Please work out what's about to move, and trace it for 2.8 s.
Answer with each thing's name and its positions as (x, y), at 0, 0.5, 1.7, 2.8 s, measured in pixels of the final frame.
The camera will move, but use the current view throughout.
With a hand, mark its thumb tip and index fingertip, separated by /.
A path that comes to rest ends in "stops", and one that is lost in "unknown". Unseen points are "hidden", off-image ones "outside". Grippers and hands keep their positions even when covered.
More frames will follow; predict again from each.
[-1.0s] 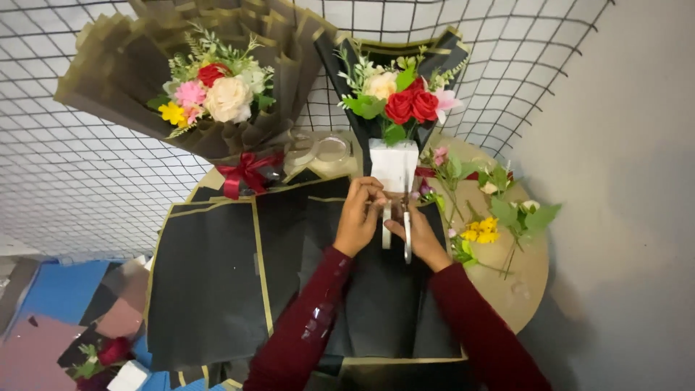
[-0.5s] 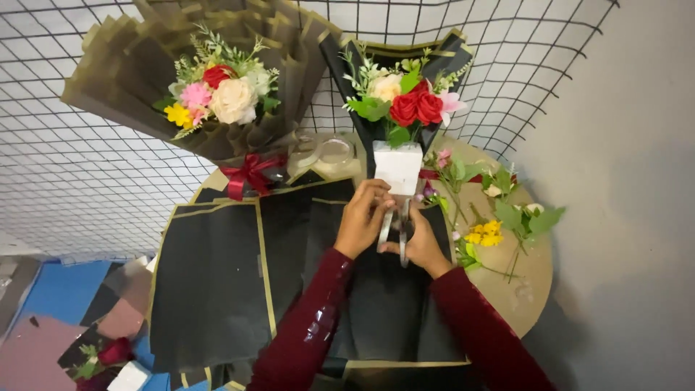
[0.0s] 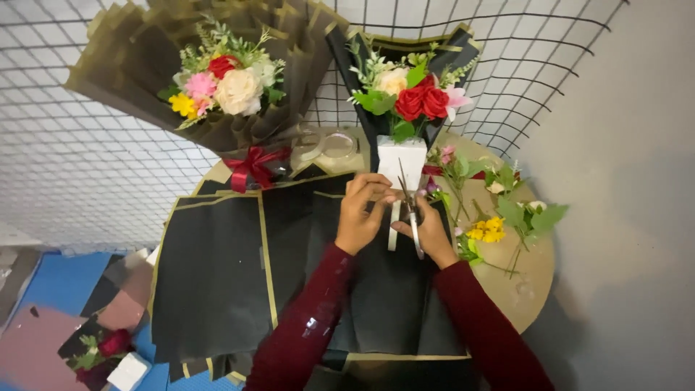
left hand: (392, 196)/(392, 196) (387, 186)/(388, 187) (390, 201)/(393, 175) (395, 213)/(398, 173)
right hand: (385, 222)/(397, 198) (383, 215)/(398, 210) (382, 208)/(399, 209) (400, 214)/(399, 186)

